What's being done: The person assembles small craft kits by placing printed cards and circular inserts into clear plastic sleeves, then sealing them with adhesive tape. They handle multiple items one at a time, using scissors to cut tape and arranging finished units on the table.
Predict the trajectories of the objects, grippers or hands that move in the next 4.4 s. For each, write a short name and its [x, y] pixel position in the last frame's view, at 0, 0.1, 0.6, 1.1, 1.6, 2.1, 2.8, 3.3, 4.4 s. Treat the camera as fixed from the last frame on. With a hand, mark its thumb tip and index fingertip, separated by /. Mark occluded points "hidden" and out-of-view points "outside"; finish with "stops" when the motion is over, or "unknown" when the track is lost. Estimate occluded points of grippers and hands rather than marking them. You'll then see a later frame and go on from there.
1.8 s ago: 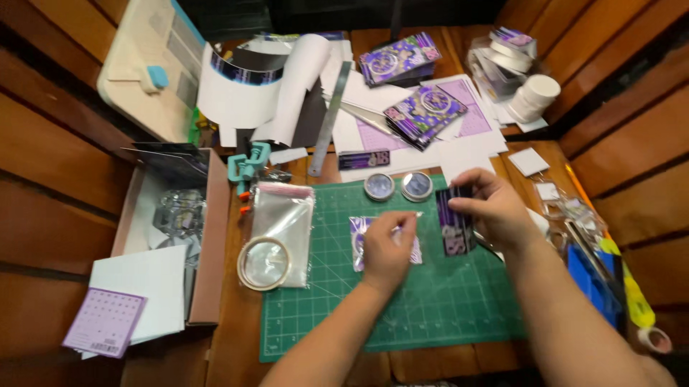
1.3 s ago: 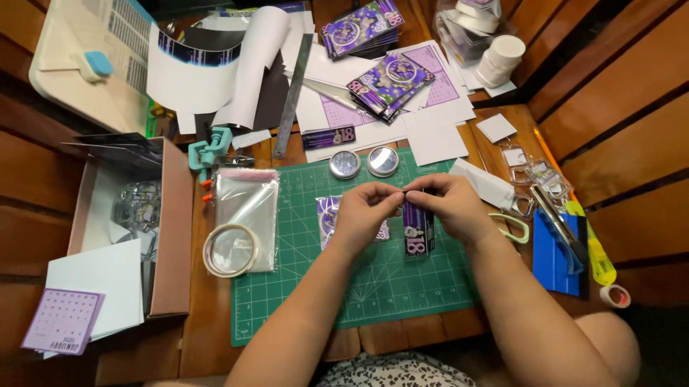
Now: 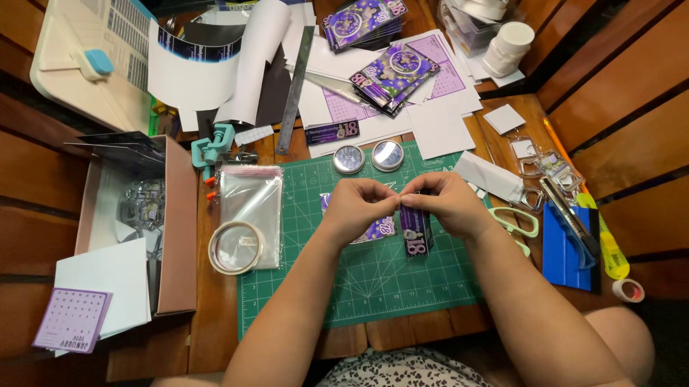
purple and black 18 header label: [416, 227] [416, 227] [417, 227] [418, 226] [417, 226] [417, 227] [404, 217] [408, 217] [397, 194]
left hand: [399, 202]/[400, 200] [398, 203]/[399, 200] [400, 204]/[399, 201] [400, 205]/[399, 202] [400, 204]/[399, 203] [400, 203]/[399, 201] [395, 189]/[394, 188] stops
right hand: [401, 202]/[402, 193] [401, 203]/[402, 194] [402, 204]/[402, 195] [403, 204]/[403, 196] [402, 204]/[403, 196] [401, 205]/[403, 196] [400, 187]/[398, 185] [405, 182]/[405, 187] [420, 172]/[414, 181]

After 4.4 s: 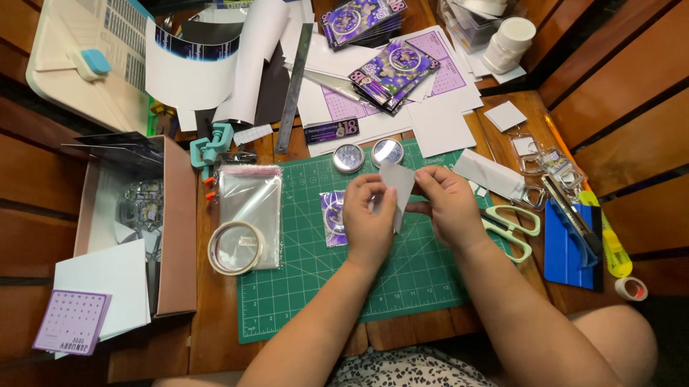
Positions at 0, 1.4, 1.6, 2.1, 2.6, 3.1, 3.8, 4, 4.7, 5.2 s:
purple and black 18 header label: [395, 193] [389, 218] [398, 216] [409, 208] [462, 202] [469, 211] [419, 205] [415, 203] [409, 203] [408, 203]
clear sleeve with purple card and round insert: [337, 218] [337, 218] [337, 218] [337, 218] [346, 214] [345, 213] [345, 210] [344, 209] stops
left hand: [391, 189]/[387, 194] [379, 205]/[393, 213] [376, 201]/[384, 213] [393, 205]/[387, 216] [392, 245]/[388, 206] [394, 239]/[384, 198] [393, 222]/[390, 196] [391, 220]/[387, 195] [391, 221]/[384, 192] [390, 220]/[383, 191]
right hand: [418, 172]/[412, 180] [401, 202]/[404, 197] [407, 198]/[407, 194] [402, 203]/[404, 193] [460, 199]/[469, 168] [466, 209]/[471, 188] [419, 207]/[415, 187] [414, 202]/[411, 185] [409, 202]/[405, 184] [408, 203]/[404, 185]

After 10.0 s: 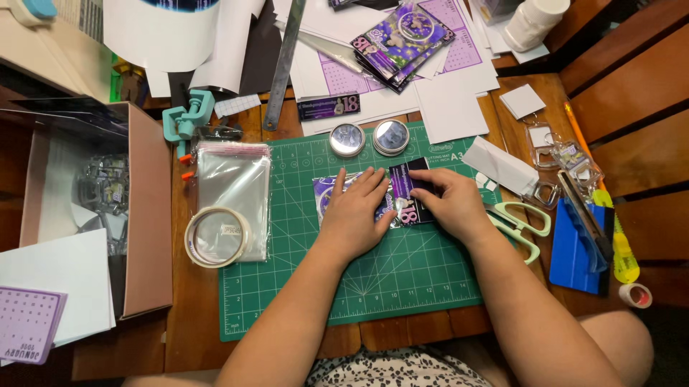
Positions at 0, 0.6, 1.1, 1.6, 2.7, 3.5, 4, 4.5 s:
purple and black 18 header label: [411, 192] [410, 194] [411, 193] [414, 195] [390, 202] [388, 202] [391, 200] [394, 201]
clear sleeve with purple card and round insert: [355, 201] [356, 201] [356, 202] [357, 204] [345, 225] [335, 224] [334, 223] [339, 220]
white label backing paper: hidden hidden hidden hidden hidden [392, 192] [408, 189] [500, 165]
left hand: [394, 214]/[389, 181] [395, 214]/[389, 180] [399, 198]/[392, 169] [407, 230]/[389, 170] [320, 226]/[303, 199] [386, 220]/[366, 191] [392, 234]/[367, 191] [394, 238]/[366, 188]
right hand: [414, 192]/[410, 172] [411, 193]/[407, 175] [411, 194]/[408, 175] [444, 202]/[419, 188] [399, 196]/[395, 172] [395, 210]/[400, 203] [418, 191]/[421, 191] [513, 162]/[519, 154]

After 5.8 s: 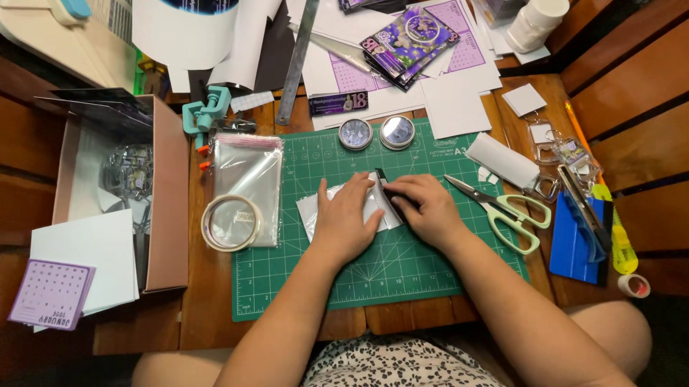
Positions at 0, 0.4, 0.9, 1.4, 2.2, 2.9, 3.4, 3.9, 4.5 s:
left hand: [382, 213]/[372, 183] [370, 210]/[365, 192] [371, 210]/[366, 193] [368, 210]/[381, 187] [397, 213]/[378, 181] [392, 169]/[369, 173] [395, 187]/[363, 171] [391, 175]/[364, 173] [390, 170]/[365, 176]
right hand: [395, 198]/[387, 187] [391, 202]/[386, 192] [390, 201]/[384, 192] [388, 204]/[386, 192] [392, 244]/[392, 224] [391, 243]/[388, 223] [390, 243]/[388, 223] [385, 233]/[386, 202] [394, 261]/[395, 229]

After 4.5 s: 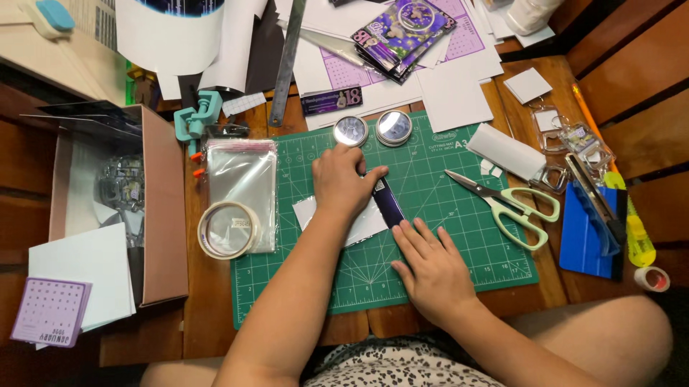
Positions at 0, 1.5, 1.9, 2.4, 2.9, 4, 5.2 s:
purple and black 18 header label: [386, 203] [355, 164] [363, 169] [367, 168] [367, 180] [397, 122] outside
clear sleeve with purple card and round insert: [343, 215] [366, 220] [368, 211] [373, 219] [371, 216] [396, 181] [411, 26]
left hand: [386, 168]/[361, 175] [349, 176]/[354, 174] [369, 173]/[359, 181] [340, 164]/[351, 188] [366, 171]/[359, 186] [393, 192]/[387, 194] [346, 183]/[345, 174]
right hand: [394, 262]/[394, 229] [382, 168]/[381, 159] [380, 169]/[393, 176] [398, 159]/[402, 179] [392, 167]/[395, 175] [420, 104]/[424, 105] [427, 33]/[431, 21]

